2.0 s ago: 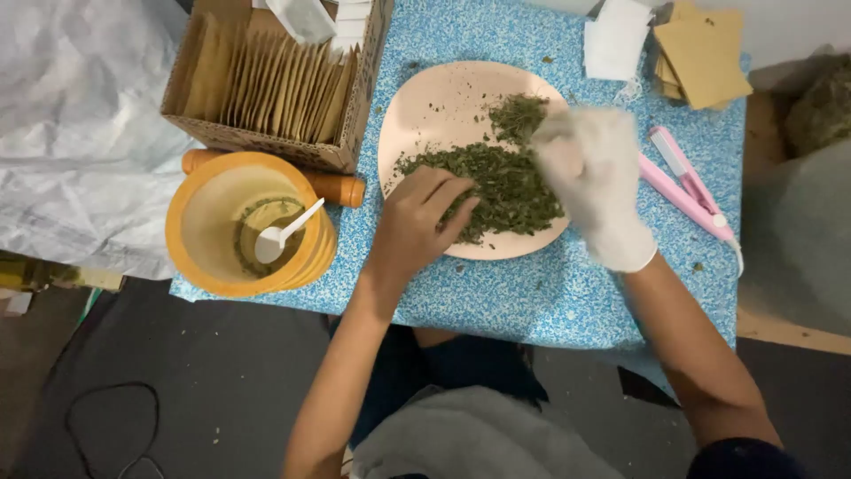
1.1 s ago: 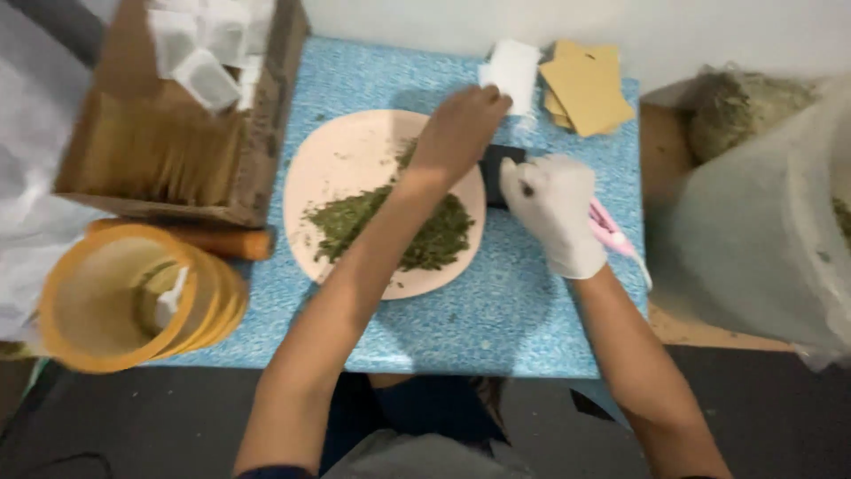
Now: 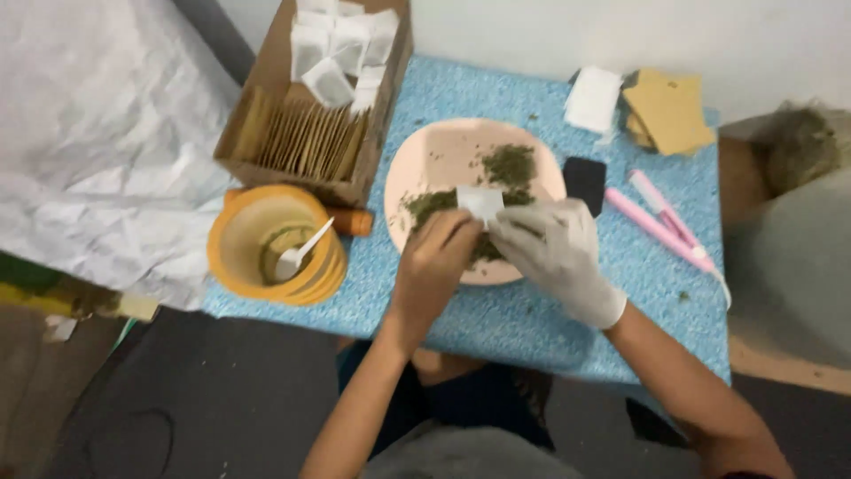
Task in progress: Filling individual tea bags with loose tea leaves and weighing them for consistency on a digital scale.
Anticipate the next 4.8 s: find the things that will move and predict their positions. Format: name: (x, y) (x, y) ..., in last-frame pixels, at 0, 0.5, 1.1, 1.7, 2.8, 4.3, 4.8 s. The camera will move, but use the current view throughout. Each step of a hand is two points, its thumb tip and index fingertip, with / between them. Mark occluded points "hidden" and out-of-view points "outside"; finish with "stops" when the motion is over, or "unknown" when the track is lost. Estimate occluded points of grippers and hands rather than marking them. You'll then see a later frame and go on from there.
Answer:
white drawstring tea bag: (480, 204) (441, 180) (475, 147) (449, 179) (466, 174) (479, 186) (499, 206)
left hand: (480, 225)/(481, 223) (450, 195)/(438, 190) (466, 179)/(471, 181) (451, 202)/(448, 186) (486, 189)/(491, 184) (459, 209)/(495, 172) (474, 171)/(503, 168)
right hand: (501, 223)/(501, 221) (467, 201)/(466, 200) (481, 186)/(482, 168) (460, 203)/(453, 189) (494, 186)/(489, 169) (493, 195)/(486, 141) (483, 195)/(489, 136)

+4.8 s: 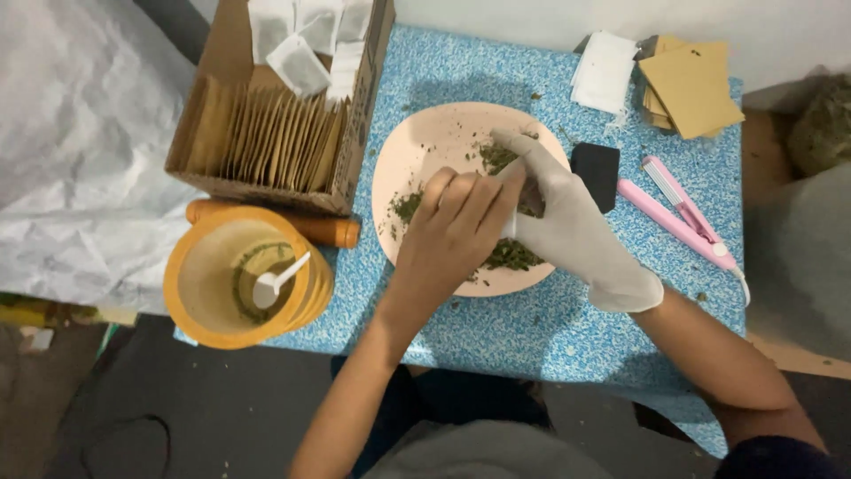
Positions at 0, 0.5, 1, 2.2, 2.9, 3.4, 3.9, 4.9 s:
white drawstring tea bag: (509, 224) (489, 202) (501, 185) (519, 219) (522, 221) (521, 212) (493, 206) (479, 232)
left hand: (480, 187)/(515, 182) (504, 231)/(491, 215) (515, 225)/(517, 225) (511, 220)/(516, 193) (514, 213)/(523, 199) (497, 203)/(513, 192) (501, 220)/(498, 179) (483, 239)/(479, 208)
right hand: (490, 209)/(495, 136) (488, 195)/(487, 153) (534, 209)/(516, 193) (511, 221)/(483, 149) (525, 221)/(481, 153) (504, 213)/(504, 145) (522, 208)/(505, 152) (268, 308)/(244, 261)

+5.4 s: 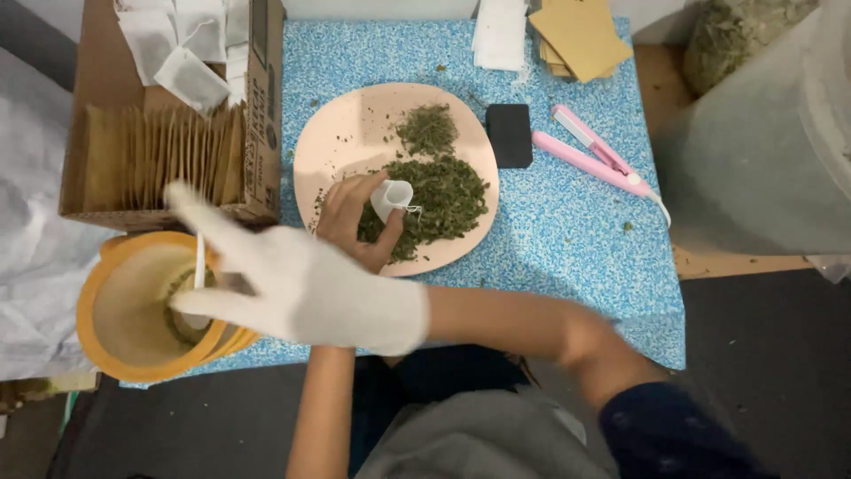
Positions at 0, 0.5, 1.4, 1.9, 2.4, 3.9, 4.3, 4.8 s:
white drawstring tea bag: (391, 200) (371, 178) (384, 197) stops
small black digital scale: (509, 136) (504, 142) (531, 204) (533, 219) (539, 245) (524, 229) (558, 216) (565, 205)
left hand: (395, 208)/(385, 176) (382, 186)/(369, 152) (395, 206)/(387, 168) (479, 223)/(468, 175) (533, 230)/(545, 214) (489, 246)/(474, 222) (528, 256)/(510, 216) (487, 263)/(474, 224)
right hand: (187, 311)/(172, 191) (509, 174)/(477, 104) (538, 244)/(508, 168) (540, 268)/(511, 167) (549, 291)/(520, 195) (522, 277)/(516, 185) (565, 262)/(549, 178) (567, 252)/(550, 162)

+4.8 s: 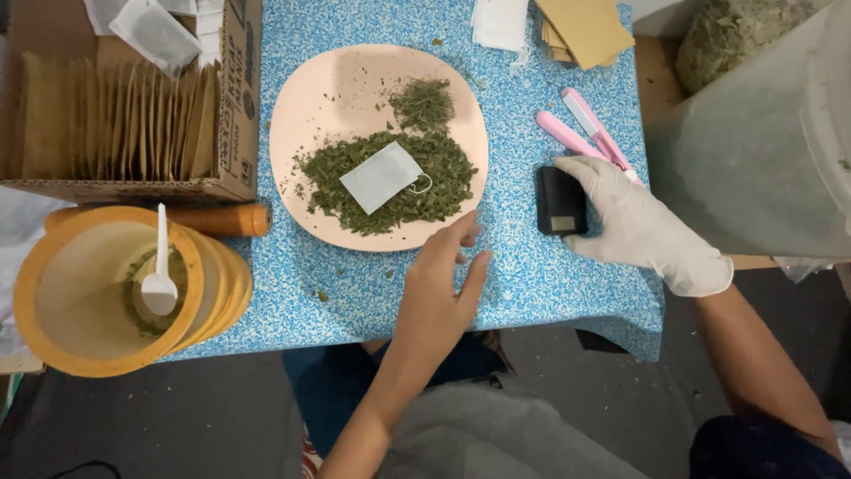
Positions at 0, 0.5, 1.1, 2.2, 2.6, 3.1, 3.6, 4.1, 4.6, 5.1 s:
white drawstring tea bag: (380, 177) (380, 177) (380, 177) (403, 163) (368, 160) (358, 164) (351, 165) (360, 173) (361, 166) (349, 166)
small black digital scale: (561, 200) (561, 192) (541, 186) (528, 181) stops
white plastic spoon: (161, 262) (161, 262) (161, 262) (161, 262) (161, 262) (161, 262) (247, 208) (355, 142) (492, 56) (512, 86)
left hand: (486, 258)/(473, 216) (397, 246)/(382, 206) (311, 239)/(296, 220) (409, 181)/(393, 117) (385, 160)/(378, 112) (366, 168)/(358, 113) (353, 160)/(371, 122) (381, 166)/(382, 133) (396, 172)/(358, 113) (388, 178)/(354, 109)
right hand: (561, 247)/(550, 155) (543, 241)/(538, 134) (541, 234)/(517, 142) (462, 148)/(454, 98) (336, 172)/(311, 127) (106, 270)/(89, 239) (46, 356)/outside (49, 395)/(75, 377) outside/(506, 46) (529, 56)/(508, 51)

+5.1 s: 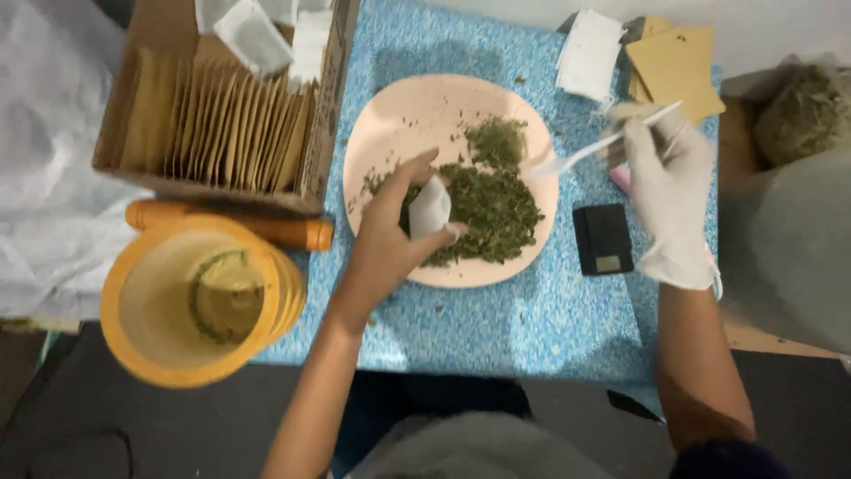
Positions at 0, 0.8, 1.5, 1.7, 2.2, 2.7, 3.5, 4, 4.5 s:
white drawstring tea bag: (429, 209) (455, 189) (454, 197) (451, 196) (453, 205) (461, 200) (451, 200) (456, 212) (459, 209)
white plastic spoon: (598, 144) (560, 166) (578, 158) (575, 158) (556, 162) (557, 162) (575, 160) (555, 174) (556, 182)
left hand: (465, 226)/(441, 150) (491, 206)/(472, 180) (490, 217)/(458, 178) (488, 218)/(454, 174) (469, 222)/(457, 165) (491, 224)/(460, 153) (473, 216)/(432, 122) (479, 229)/(438, 128) (482, 229)/(447, 135)
right hand: (628, 123)/(606, 113) (579, 147)/(564, 142) (608, 139)/(589, 138) (606, 144)/(585, 140) (580, 145)/(567, 148) (585, 142)/(572, 147) (610, 143)/(591, 140) (587, 162)/(569, 154) (588, 180)/(570, 170)

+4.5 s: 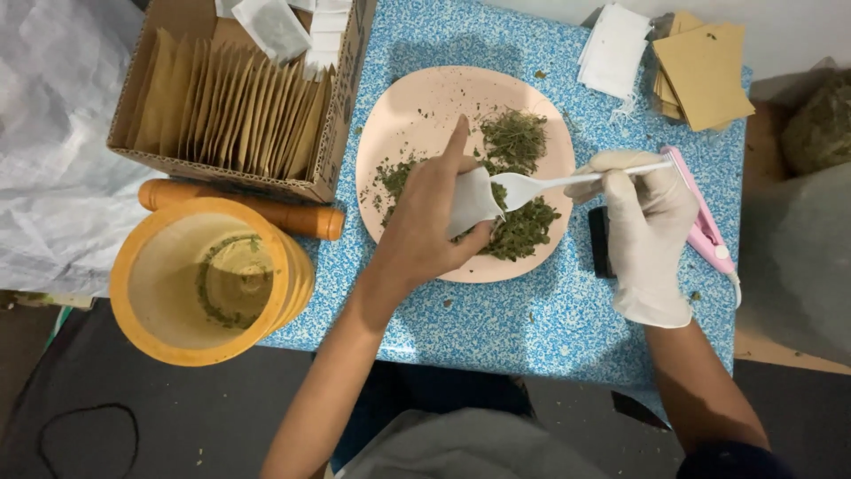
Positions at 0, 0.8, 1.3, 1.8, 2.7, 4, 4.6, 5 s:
white drawstring tea bag: (473, 201) (506, 211) (511, 209) (515, 209) (474, 191) (473, 196) (469, 199) (474, 207)
white plastic spoon: (574, 178) (554, 210) (570, 214) (590, 224) (563, 157) (596, 151) (588, 175) (566, 203)
left hand: (496, 223)/(465, 125) (519, 234)/(524, 168) (519, 227)/(524, 169) (516, 220)/(532, 174) (487, 216)/(468, 143) (487, 221)/(458, 137) (486, 222)/(460, 141) (490, 222)/(479, 152)
right hand: (610, 176)/(592, 165) (556, 209)/(557, 192) (594, 203)/(579, 192) (625, 219)/(606, 204) (597, 145)/(577, 143) (643, 137)/(615, 140) (632, 163)/(606, 160) (614, 194)/(576, 199)

